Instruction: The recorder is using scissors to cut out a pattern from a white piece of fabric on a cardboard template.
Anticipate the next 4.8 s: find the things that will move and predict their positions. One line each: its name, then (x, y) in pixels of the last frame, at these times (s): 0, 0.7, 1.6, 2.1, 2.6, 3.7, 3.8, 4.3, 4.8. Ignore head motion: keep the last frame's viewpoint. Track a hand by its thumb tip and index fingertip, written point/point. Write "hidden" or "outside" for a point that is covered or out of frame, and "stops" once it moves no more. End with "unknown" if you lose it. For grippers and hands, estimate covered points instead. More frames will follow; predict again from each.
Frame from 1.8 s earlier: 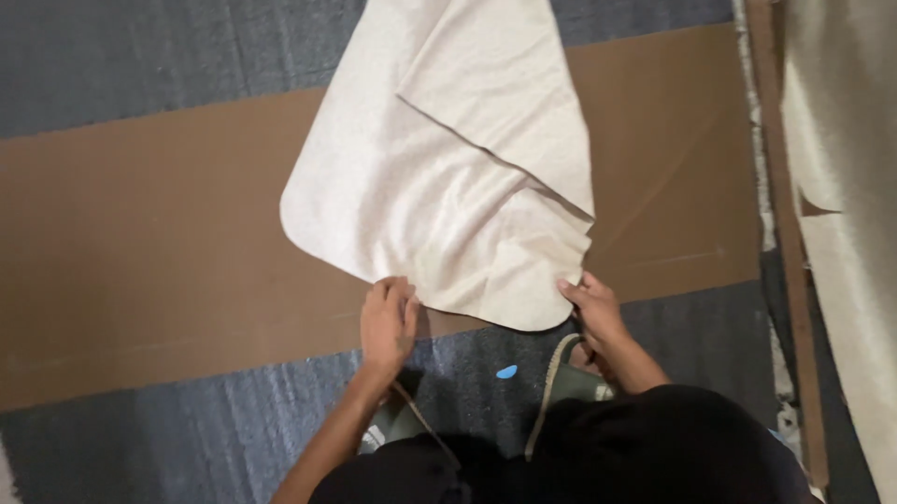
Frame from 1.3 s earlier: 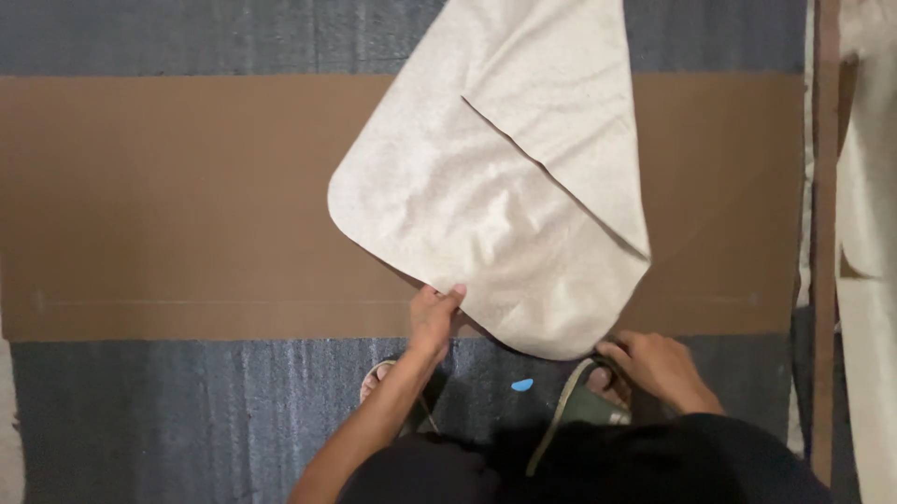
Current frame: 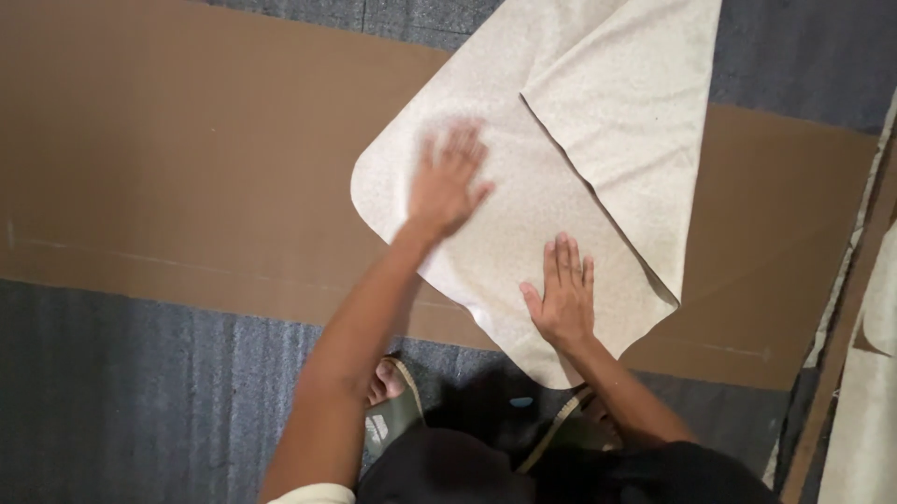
white fabric piece with brown backing: (547, 189) (559, 184) (571, 228) (492, 221) (432, 216) (460, 198) (476, 187) (512, 173) (570, 193)
left hand: (493, 186)/(483, 143) (399, 137)/(401, 125) (349, 105)/(334, 95) unknown
right hand: (524, 285)/(552, 243) (527, 289)/(554, 244) outside unknown

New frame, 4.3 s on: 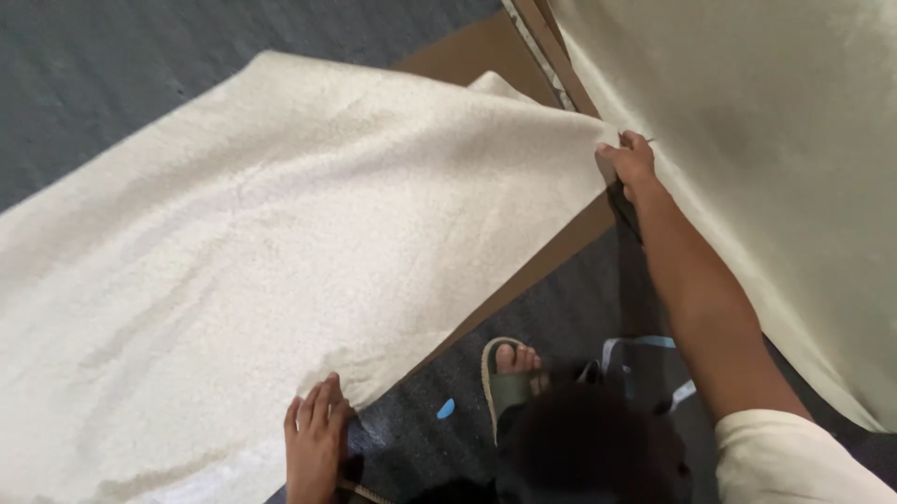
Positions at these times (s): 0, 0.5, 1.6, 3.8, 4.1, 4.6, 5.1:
white fabric piece with brown backing: (266, 259) (299, 247) (451, 261) (451, 261) (451, 261) (375, 276) (342, 288)
black-handled tailor's scissors: hidden hidden hidden outside outside outside (613, 392)
left hand: (342, 422)/(340, 400) (385, 417)/(346, 384) (151, 378)/(121, 353) (359, 247)/(369, 234) (341, 340)/(345, 309) (370, 394)/(376, 375) (349, 417)/(362, 388)
right hand: (601, 146)/(627, 134) (592, 109)/(594, 91) (467, 426)/(460, 421) outside outside outside/(612, 499) (615, 366)/(625, 350)

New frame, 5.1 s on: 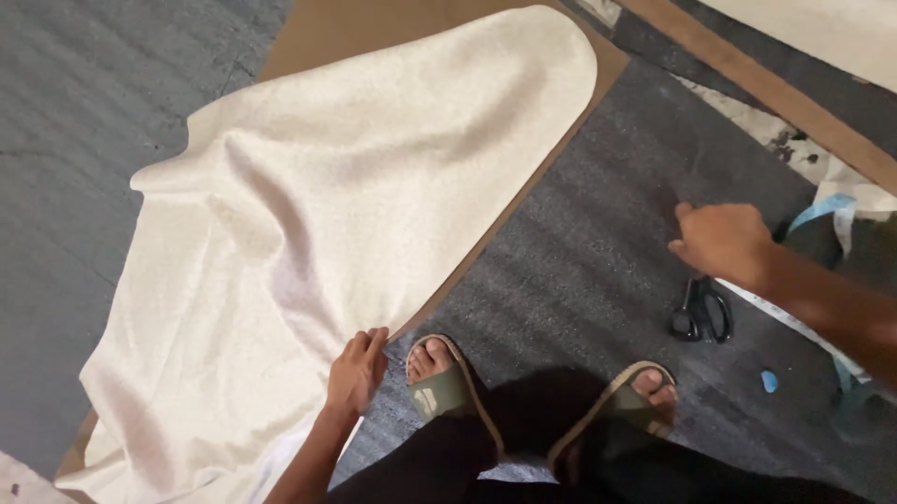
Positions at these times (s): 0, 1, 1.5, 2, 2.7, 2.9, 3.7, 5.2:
white fabric piece with brown backing: (294, 259) (302, 268) (277, 299) (373, 228) (404, 191) (400, 187) (413, 190) (428, 187)
left hand: (381, 355)/(384, 330) (365, 239)/(380, 221) (399, 198)/(376, 135) (307, 92)/(309, 86) (512, 103)/(531, 48) (512, 84)/(523, 60) (517, 90)/(520, 58) (555, 103)/(563, 81)
right hand: (671, 245)/(688, 220) (503, 284)/(509, 292) (525, 278)/(535, 253) (516, 243)/(557, 225) (494, 285)/(520, 278) (495, 282)/(503, 285) (512, 268)/(537, 268) (536, 226)/(558, 206)

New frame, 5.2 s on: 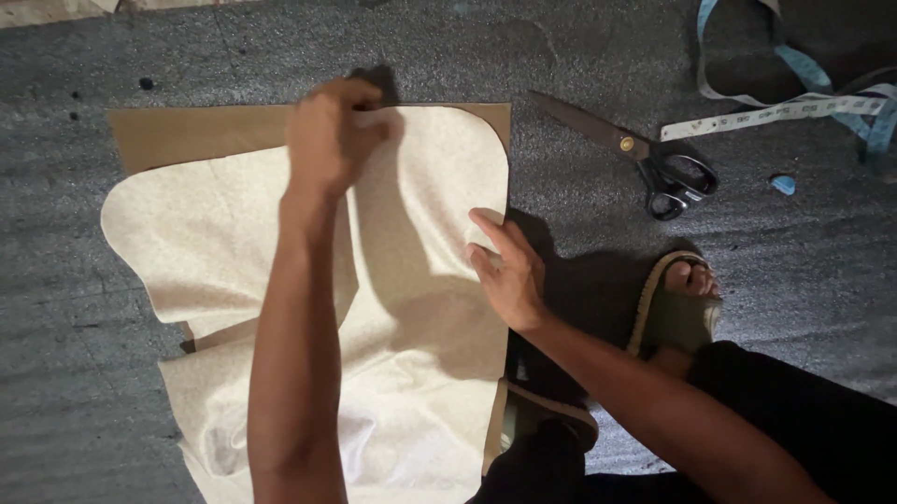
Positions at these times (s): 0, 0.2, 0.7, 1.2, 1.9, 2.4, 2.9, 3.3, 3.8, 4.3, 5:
white fabric piece with brown backing: (343, 308) (348, 310) (343, 308) (335, 294) (329, 302) (328, 312) (319, 317) stops
black-handled tailor's scissors: (636, 151) (636, 151) (636, 151) (636, 151) (636, 151) (636, 151) (636, 151) (638, 154) (611, 191) (538, 271) (523, 263)
left hand: (384, 123)/(370, 96) (408, 110)/(402, 90) (432, 117)/(423, 93) (426, 109)/(421, 87) (430, 107)/(420, 88) (437, 114)/(429, 102) (511, 188)/(492, 146) (523, 206)/(498, 151) (514, 193)/(495, 145) (509, 183)/(496, 145) (503, 180)/(492, 143)
right hand: (471, 249)/(475, 215) (474, 245)/(482, 203) (473, 243)/(486, 198) (491, 251)/(496, 223) (491, 250)/(496, 219) (491, 248)/(497, 218) (491, 259)/(502, 221) (623, 221)/(629, 196) (604, 259)/(605, 232) (532, 313)/(538, 328) (518, 304)/(522, 323)

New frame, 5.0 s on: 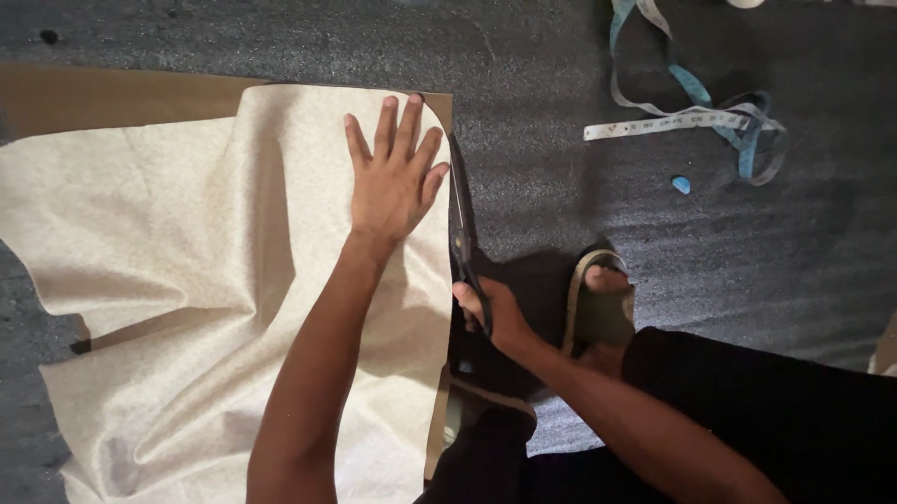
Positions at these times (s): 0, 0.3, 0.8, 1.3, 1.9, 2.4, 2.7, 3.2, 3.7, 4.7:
black-handled tailor's scissors: (464, 252) (467, 251) (482, 228) (493, 218) (506, 198) (518, 182) (521, 158) (517, 136) (518, 122) (568, 104)
small brown corner offcut: hidden hidden hidden hidden hidden hidden hidden (435, 93) (435, 93) (488, 33)
right hand: (460, 289)/(464, 309) (461, 286)/(471, 307) (477, 273)/(493, 289) (492, 259)/(512, 274) (507, 244)/(528, 254) (524, 223)/(548, 229) (538, 199)/(563, 201) (541, 177)/(563, 175) (542, 161)/(564, 154) (589, 160)/(612, 136)

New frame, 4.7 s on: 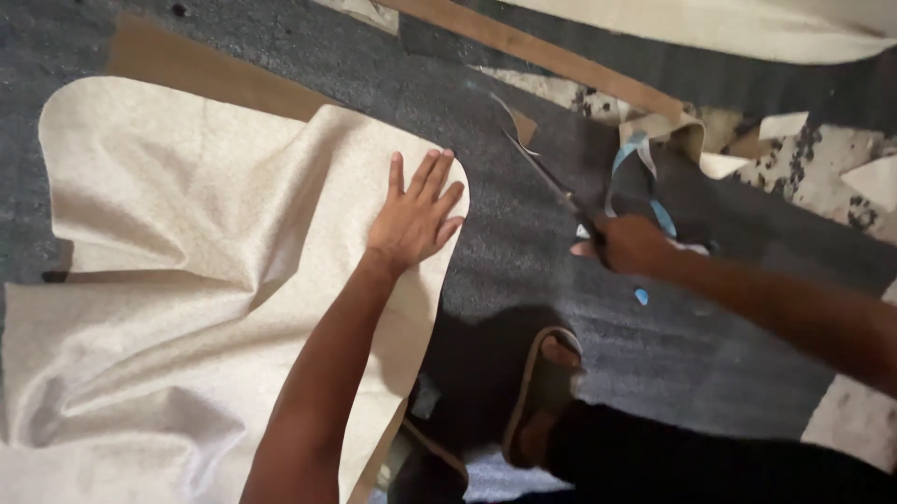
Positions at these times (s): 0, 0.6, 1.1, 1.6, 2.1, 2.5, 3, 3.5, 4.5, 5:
white fabric piece with brown backing: (238, 294) (261, 318) (234, 367) (197, 407) (201, 437) (164, 465) outside outside (243, 425) (294, 383)
black-handled tailor's scissors: (570, 202) (584, 222) (568, 224) stops
left hand: (462, 224)/(456, 188) (290, 214)/(286, 201) (226, 314)/(220, 313) (195, 329)/(184, 336) (315, 275)/(311, 269) (313, 326)/(252, 290) (397, 458)/(378, 446) (360, 311)/(352, 294) (160, 249)/(181, 242) (236, 236)/(230, 230)
right hand: (578, 250)/(599, 237) (543, 274)/(549, 260) (483, 306)/(482, 291) (447, 285)/(446, 277) (366, 279)/(344, 210) (432, 204)/(446, 147) (499, 268)/(493, 230) (429, 330)/(449, 347) (441, 250)/(430, 212) (403, 223)/(415, 213)

